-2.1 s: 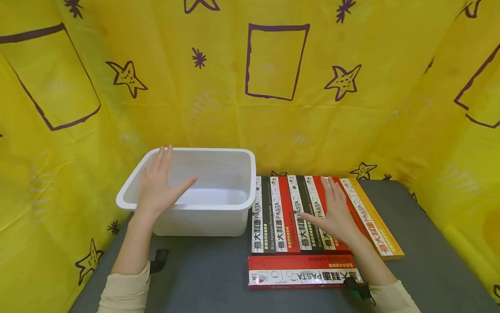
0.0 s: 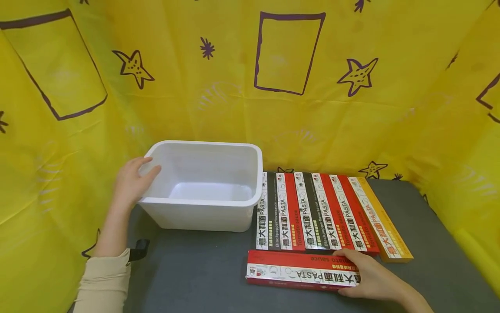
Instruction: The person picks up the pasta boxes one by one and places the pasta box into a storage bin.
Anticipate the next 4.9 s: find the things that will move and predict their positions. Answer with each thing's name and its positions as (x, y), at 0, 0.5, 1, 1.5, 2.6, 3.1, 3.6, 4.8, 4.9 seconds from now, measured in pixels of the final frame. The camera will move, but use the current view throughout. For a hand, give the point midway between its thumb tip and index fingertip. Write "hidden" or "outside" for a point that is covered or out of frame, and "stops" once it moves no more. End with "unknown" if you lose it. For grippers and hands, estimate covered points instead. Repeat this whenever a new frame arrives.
red pasta box: (303, 268) (293, 249) (269, 228) (250, 174) (213, 186) (209, 198) stops
right hand: (333, 276) (326, 256) (308, 230) (285, 183) (220, 180) (213, 180) (242, 171) (310, 202) (314, 204)

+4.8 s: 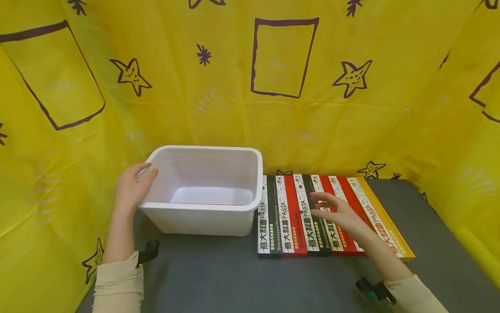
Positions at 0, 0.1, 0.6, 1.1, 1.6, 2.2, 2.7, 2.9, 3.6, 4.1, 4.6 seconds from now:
yellow pasta box: (379, 215) (379, 215) (379, 215) (379, 215) (379, 215) (376, 214) (376, 214) (376, 212) (375, 203) (362, 192) (337, 180)
right hand: (310, 204) (314, 206) (336, 211) (365, 216) (382, 226) (387, 234) (388, 233) (389, 230) (389, 220) (377, 210) (354, 197)

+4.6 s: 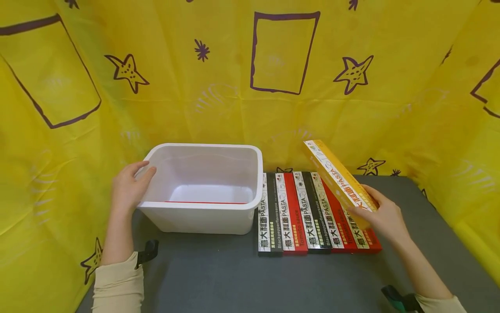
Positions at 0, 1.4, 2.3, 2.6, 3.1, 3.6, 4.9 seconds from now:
yellow pasta box: (339, 178) (250, 171) (222, 181) (213, 183) (210, 192) stops
right hand: (355, 195) (270, 174) (227, 175) (222, 171) (231, 164) (265, 162) (320, 197)

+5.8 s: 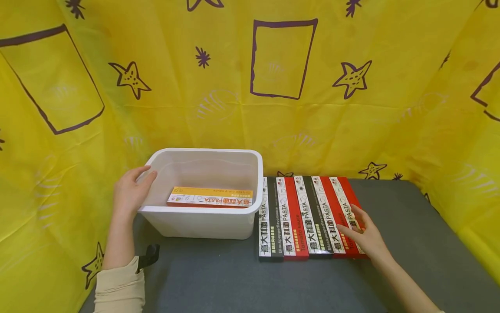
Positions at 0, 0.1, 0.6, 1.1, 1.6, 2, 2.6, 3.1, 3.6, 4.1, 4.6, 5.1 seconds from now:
red pasta box: (355, 214) (355, 214) (355, 214) (355, 214) (354, 213) (354, 213) (355, 213) (357, 210) (351, 200) (330, 186) (302, 178) (275, 175)
right hand: (345, 216) (347, 217) (357, 222) (362, 228) (363, 229) (365, 229) (362, 236) (368, 230) (364, 220) (343, 208) (319, 197) (294, 191)

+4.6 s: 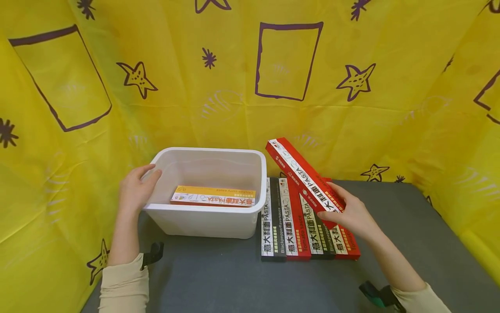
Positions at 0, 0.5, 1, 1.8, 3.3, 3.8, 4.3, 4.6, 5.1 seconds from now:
red pasta box: (305, 178) (279, 175) (250, 181) (236, 192) (211, 204) stops
right hand: (322, 197) (298, 191) (273, 186) (242, 183) (284, 186) (301, 199) (318, 212) (327, 214) (336, 223)

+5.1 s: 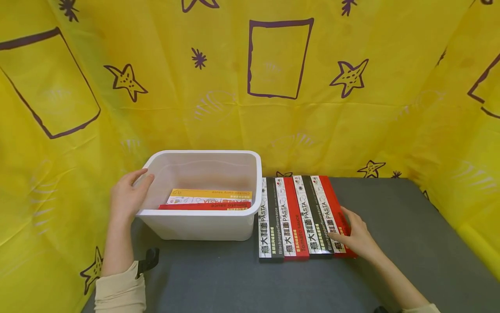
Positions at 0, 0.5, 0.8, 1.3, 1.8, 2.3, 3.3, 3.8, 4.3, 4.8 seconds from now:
red pasta box: (330, 213) (330, 213) (330, 213) (330, 213) (331, 213) (332, 213) (337, 211) (336, 202) (326, 193) (310, 183)
right hand: (333, 222) (336, 227) (336, 227) (336, 228) (335, 229) (336, 232) (346, 224) (347, 217) (338, 208) (324, 198)

